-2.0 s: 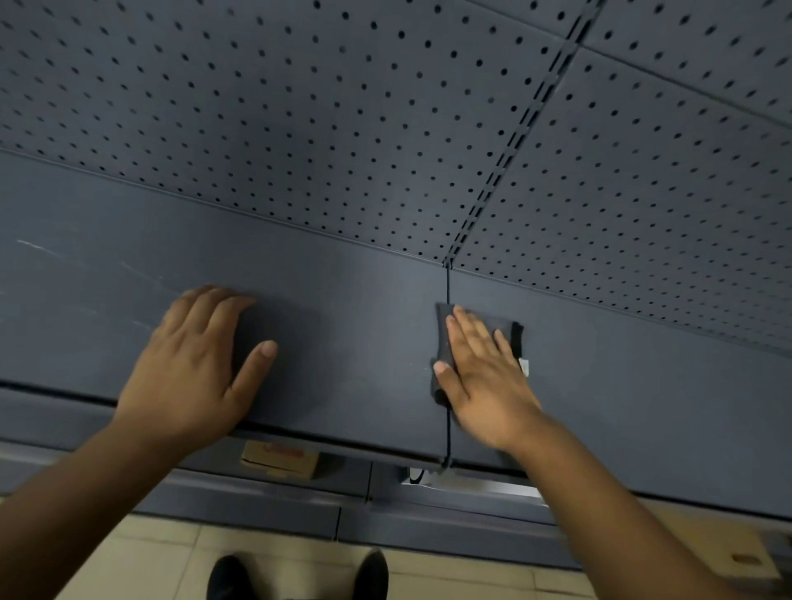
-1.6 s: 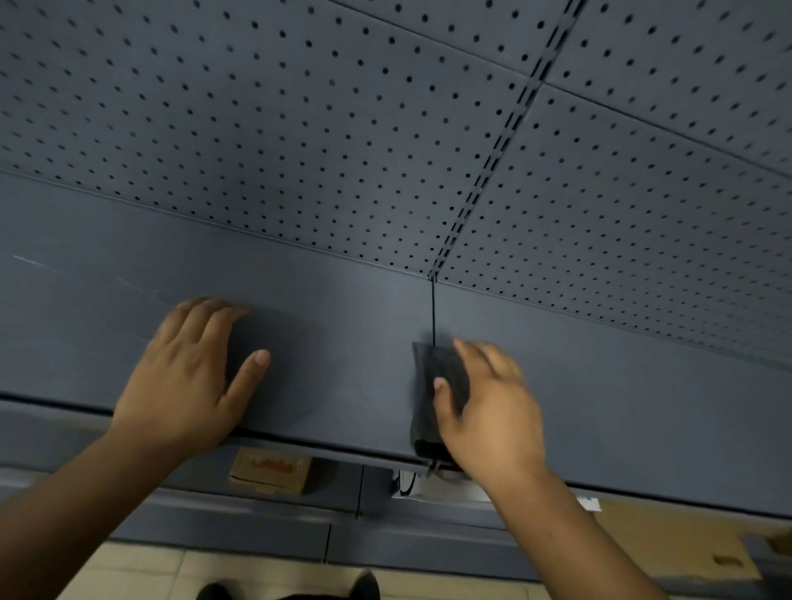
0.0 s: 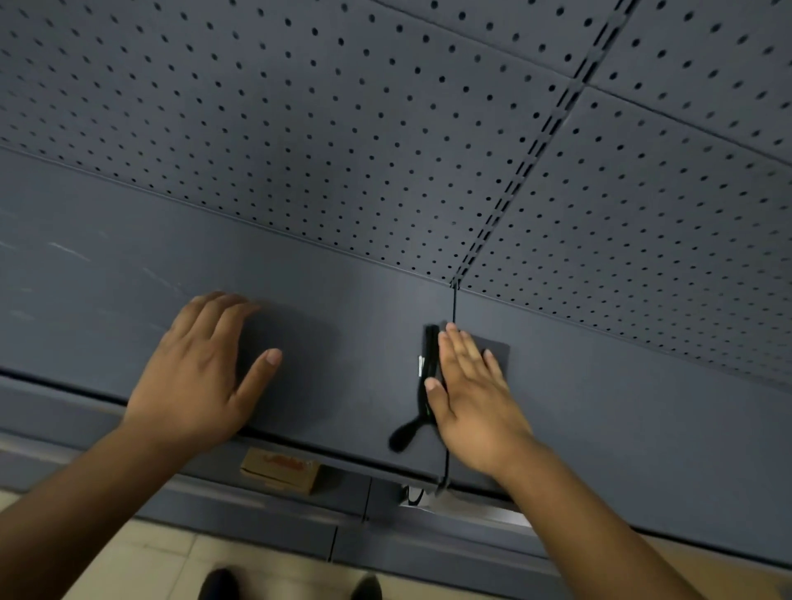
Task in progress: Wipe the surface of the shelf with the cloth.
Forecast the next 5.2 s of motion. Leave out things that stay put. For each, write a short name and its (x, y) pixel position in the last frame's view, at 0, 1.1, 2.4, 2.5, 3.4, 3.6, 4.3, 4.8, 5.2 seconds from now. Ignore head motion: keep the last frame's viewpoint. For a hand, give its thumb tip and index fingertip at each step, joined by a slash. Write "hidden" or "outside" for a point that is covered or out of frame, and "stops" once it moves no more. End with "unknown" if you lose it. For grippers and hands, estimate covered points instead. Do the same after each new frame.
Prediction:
dark gray cloth with black trim: (465, 377) (443, 398) (397, 342) (399, 320) (345, 396) (349, 356) (341, 321) (291, 352) (312, 271)
left hand: (276, 347)/(250, 313) (238, 328)/(219, 298) (199, 323)/(182, 292) (200, 323)/(182, 293) (129, 299)/(128, 273) (89, 290)/(86, 261) (81, 292)/(83, 267) stops
right hand: (433, 378)/(444, 330) (410, 397)/(424, 345) (365, 339)/(384, 298) (365, 316)/(383, 280) (307, 394)/(337, 340) (313, 351)/(341, 307) (306, 316)/(332, 279) (252, 351)/(287, 301) (277, 268)/(303, 240)

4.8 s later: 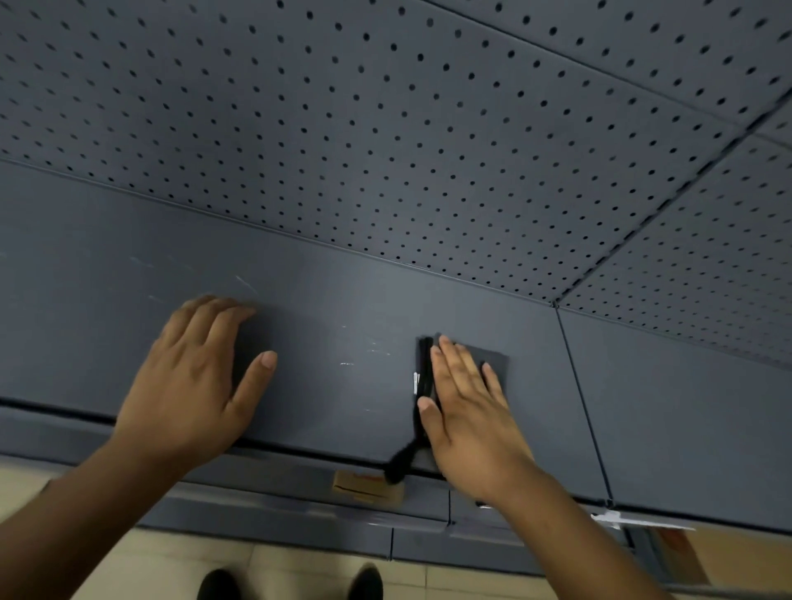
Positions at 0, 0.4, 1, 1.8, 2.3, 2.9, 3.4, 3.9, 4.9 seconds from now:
dark gray cloth with black trim: (462, 393) (435, 302) (416, 408) (398, 305) (362, 401) (361, 286) (315, 384) (326, 284) (276, 315)
left hand: (270, 353)/(244, 318) (270, 350)/(244, 318) (235, 334)/(218, 309) (155, 326)/(138, 300) (156, 328)/(142, 301) (161, 326)/(148, 293) (113, 318)/(118, 290) (56, 303)/(55, 274) outside
right hand: (428, 395)/(440, 340) (406, 302)/(418, 269) (379, 414)/(395, 352) (365, 303)/(379, 268) (320, 403)/(346, 342) (327, 284)/(348, 251) (271, 389)/(301, 329) (290, 282)/(315, 248) (236, 312)/(264, 267)

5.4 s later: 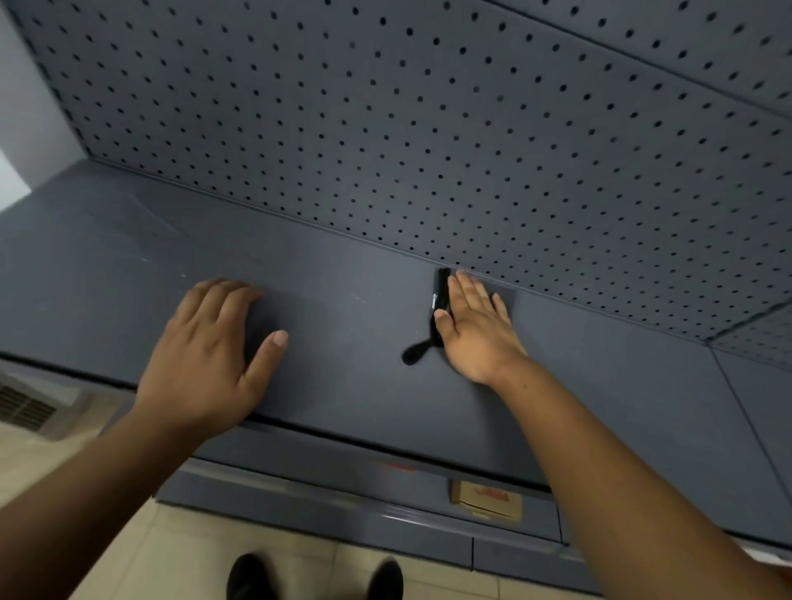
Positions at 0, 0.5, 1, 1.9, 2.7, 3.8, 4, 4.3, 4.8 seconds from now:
dark gray cloth with black trim: (473, 310) (455, 402) (435, 298) (398, 328) (367, 355) (347, 292) (309, 343) (293, 342) (316, 257)
left hand: (279, 332)/(250, 301) (244, 318)/(218, 288) (243, 319)/(221, 288) (242, 320)/(223, 289) (187, 302)/(172, 278) (166, 291)/(160, 271) (151, 291)/(156, 272) (101, 280)/(103, 254) (102, 277)/(105, 251)
right hand: (442, 308)/(454, 275) (417, 402)/(432, 345) (402, 295)/(419, 263) (361, 325)/(379, 283) (328, 353)/(350, 304) (310, 287)/(333, 250) (269, 347)/(300, 296) (255, 338)/(290, 290) (279, 252)/(308, 223)

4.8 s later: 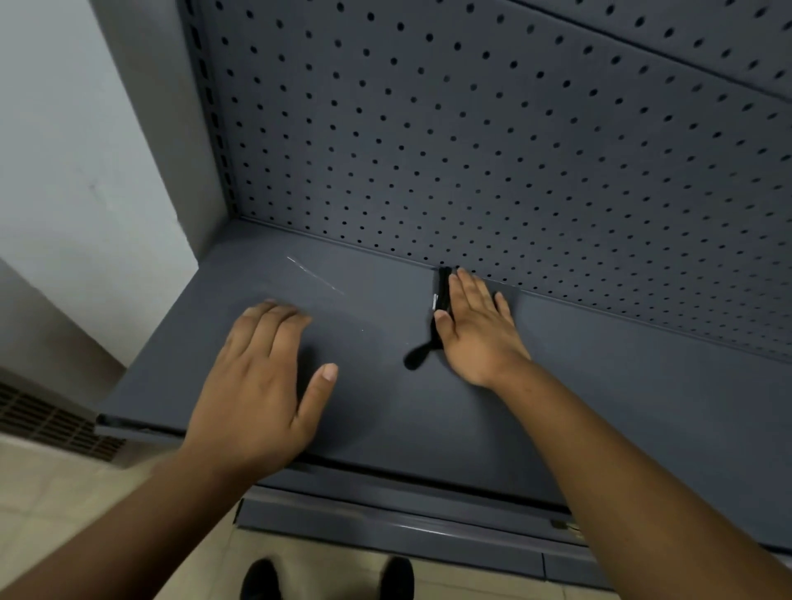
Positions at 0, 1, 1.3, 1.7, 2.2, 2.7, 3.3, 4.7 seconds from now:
dark gray cloth with black trim: (474, 310) (441, 328) (435, 300) (412, 384) (395, 335) (387, 298) (350, 355) (309, 318)
left hand: (328, 362)/(300, 326) (261, 346)/(243, 315) (259, 347)/(243, 316) (239, 340)/(239, 312) (223, 338)/(215, 306) (215, 337)/(207, 307) (206, 331)/(209, 303) (170, 317)/(195, 293)
right hand: (442, 309)/(456, 274) (406, 324)/(422, 285) (400, 298)/(418, 263) (372, 385)/(392, 330) (356, 332)/(377, 288) (351, 296)/(373, 260) (307, 354)/(333, 304) (264, 316)/(295, 272)

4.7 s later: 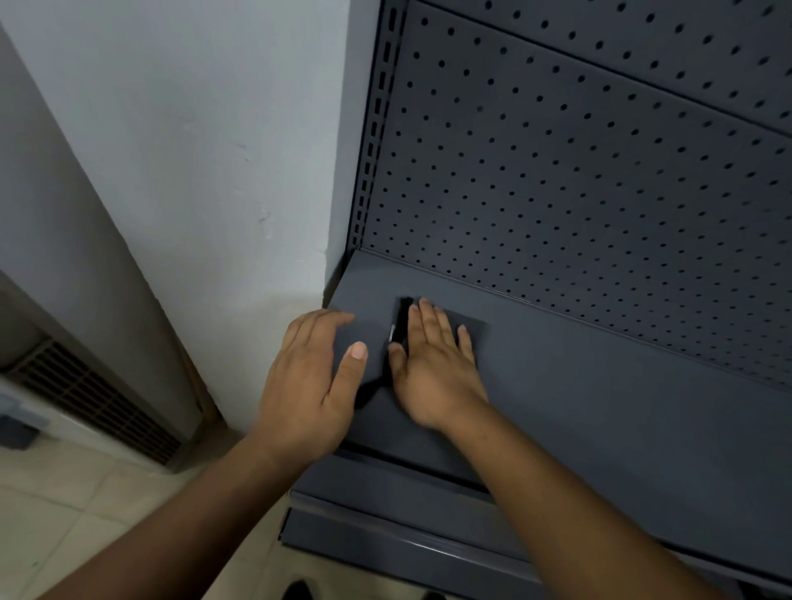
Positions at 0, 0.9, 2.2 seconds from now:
dark gray cloth with black trim: (434, 345) (395, 377) (375, 384)
left hand: (356, 339)/(352, 317) (319, 319)/(336, 306) (418, 407)/(411, 338)
right hand: (399, 341)/(419, 302) (345, 373)/(373, 325) (534, 436)/(533, 384)

